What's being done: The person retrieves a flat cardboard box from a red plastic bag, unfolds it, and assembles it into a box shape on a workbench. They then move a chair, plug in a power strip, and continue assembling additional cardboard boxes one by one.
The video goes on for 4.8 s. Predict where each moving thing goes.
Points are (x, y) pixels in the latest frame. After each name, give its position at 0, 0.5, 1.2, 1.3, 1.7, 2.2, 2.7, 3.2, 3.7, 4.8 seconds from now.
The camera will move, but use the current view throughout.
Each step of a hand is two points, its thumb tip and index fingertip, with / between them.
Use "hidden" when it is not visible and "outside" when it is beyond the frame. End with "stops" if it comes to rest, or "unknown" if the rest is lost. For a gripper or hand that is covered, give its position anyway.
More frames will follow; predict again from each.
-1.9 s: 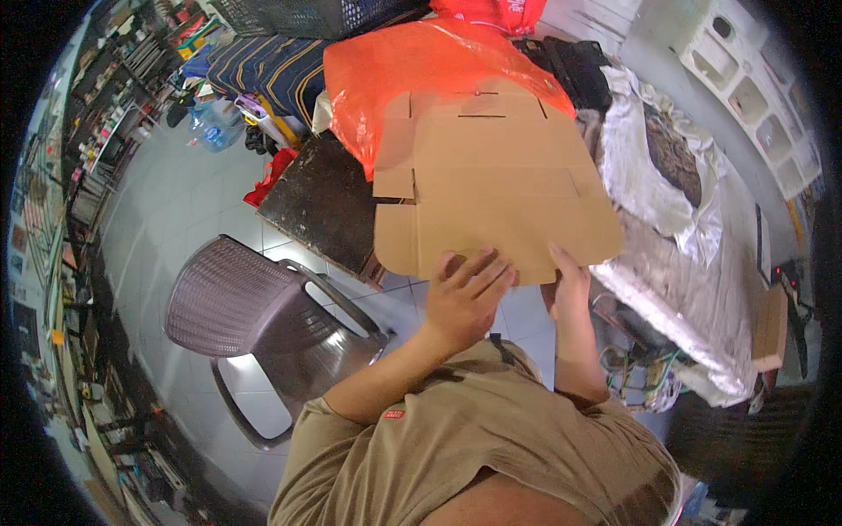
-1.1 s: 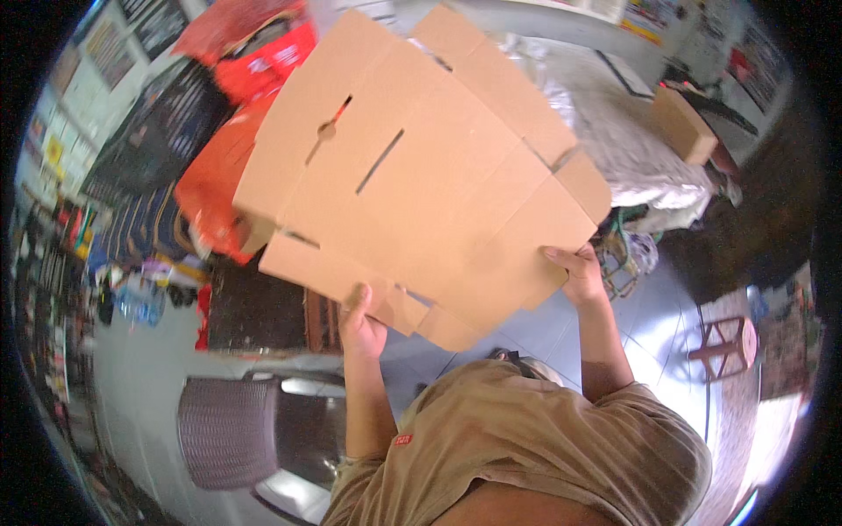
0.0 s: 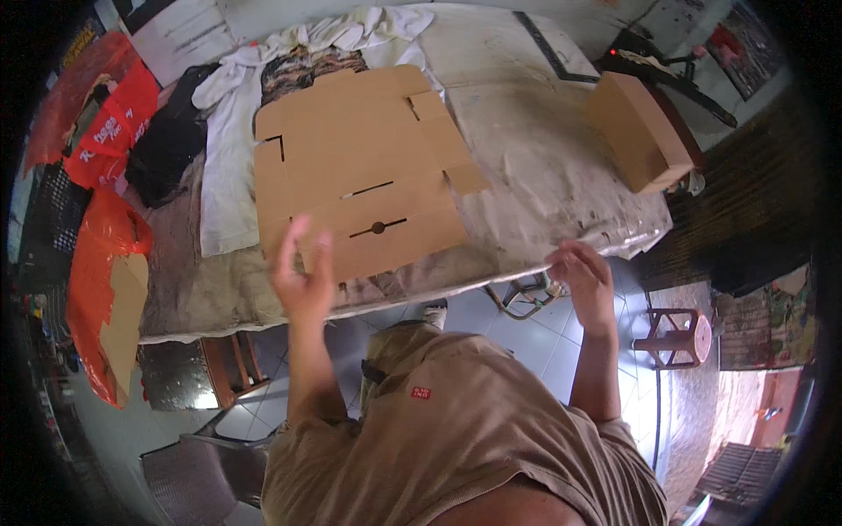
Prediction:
brown cardboard mailer box: (358, 164) (358, 165) (445, 88) (447, 96) (445, 96) (435, 105) stops
left hand: (328, 238)/(307, 221) (281, 232)/(259, 226) (350, 127)/(347, 117) (352, 134)/(352, 118) (361, 146)/(360, 123) (370, 136)/(363, 130) (377, 140)/(368, 124) (386, 139)/(378, 127) (388, 141)/(378, 131) (368, 173)/(372, 113)
right hand: (567, 255)/(559, 243) (466, 183)/(464, 160) (534, 111)/(530, 102) (533, 123)/(526, 106) (527, 143)/(523, 104) (514, 128)/(517, 103) (502, 129)/(503, 120) (495, 129)/(496, 118) (496, 133)/(497, 125) (518, 165)/(498, 105)

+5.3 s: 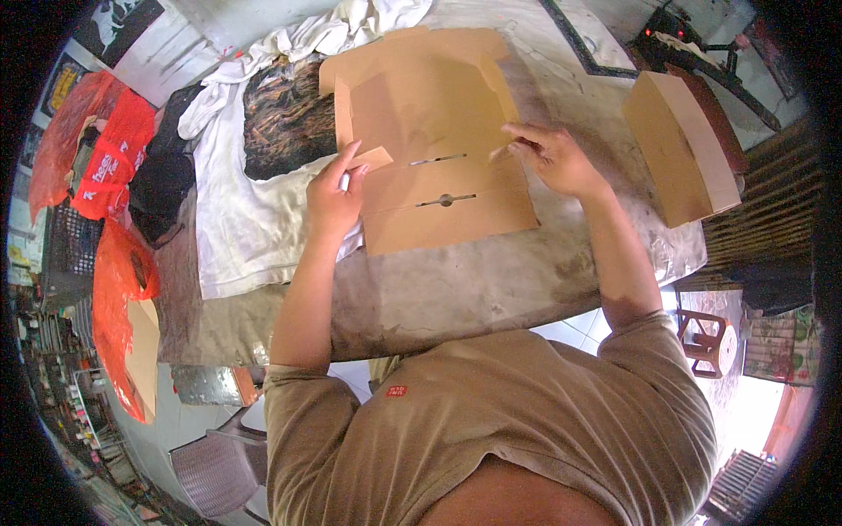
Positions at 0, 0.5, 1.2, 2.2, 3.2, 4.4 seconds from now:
brown cardboard mailer box: (425, 131) (426, 130) (426, 126) (425, 102) (422, 90) (556, 247)
left hand: (361, 166)/(358, 142) (358, 173)/(368, 151) (357, 197)/(358, 143) (366, 156)/(320, 123) (390, 162)/(369, 158) (445, 349)/(446, 348)
right hand: (514, 152)/(505, 125) (510, 141)/(507, 131) (518, 139)/(507, 129) (508, 127)/(528, 85) (501, 142)/(503, 127) (663, 393)/(671, 375)

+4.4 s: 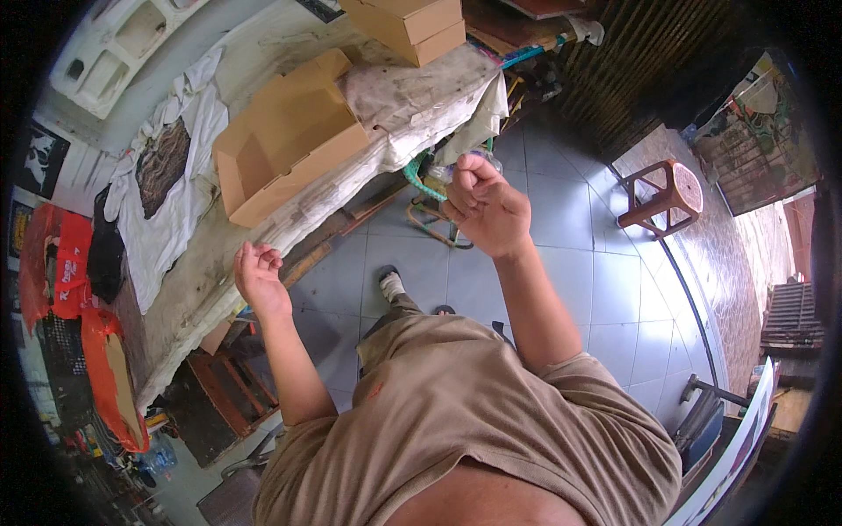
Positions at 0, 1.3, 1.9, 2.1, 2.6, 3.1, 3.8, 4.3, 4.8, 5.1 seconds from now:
brown cardboard mailer box: (289, 138) (293, 120) (291, 123) (290, 123) (294, 124) (288, 121) (297, 133) stops
left hand: (243, 246)/(252, 250) (228, 148)/(234, 150) (236, 146)/(241, 157) (238, 145)/(243, 156) (243, 145)/(246, 159) (235, 144)/(241, 147) (231, 172)/(234, 159) (197, 190)/(222, 161) (211, 181)/(222, 151) (226, 172)/(235, 153)
right hand: (481, 188)/(463, 160) (335, 85)/(333, 79) (337, 85)/(336, 87) (338, 85)/(338, 87) (338, 83)/(337, 86) (334, 85)/(333, 87) (362, 62)/(346, 61) (359, 67)/(341, 66) (373, 57)/(354, 60) (363, 57)/(351, 64)

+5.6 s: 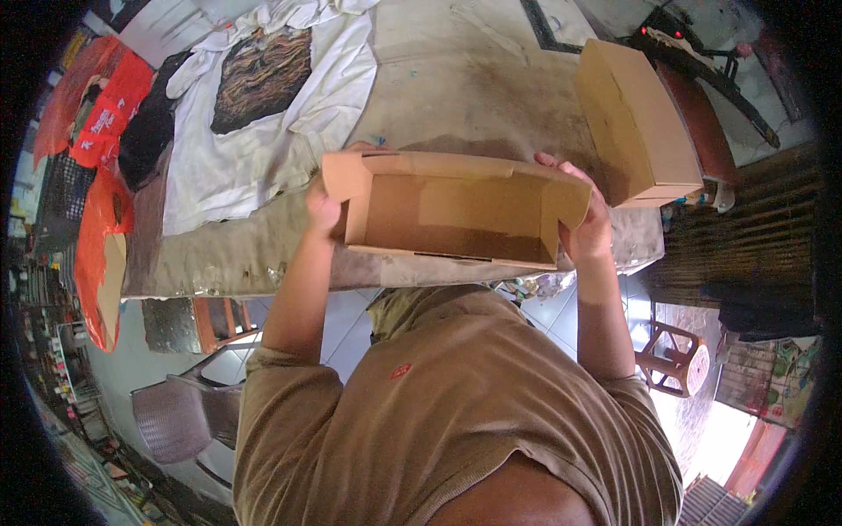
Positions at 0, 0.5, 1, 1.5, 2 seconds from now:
brown cardboard mailer box: (454, 208) (462, 175) (451, 159) stops
left hand: (325, 173)/(361, 152) (354, 176)/(351, 121) (408, 189)/(372, 144) (422, 200)/(385, 154) (424, 203)/(399, 167)
right hand: (579, 178)/(557, 164) (555, 153)/(554, 130) (508, 182)/(523, 141) (487, 200)/(506, 153) (491, 199)/(503, 161)

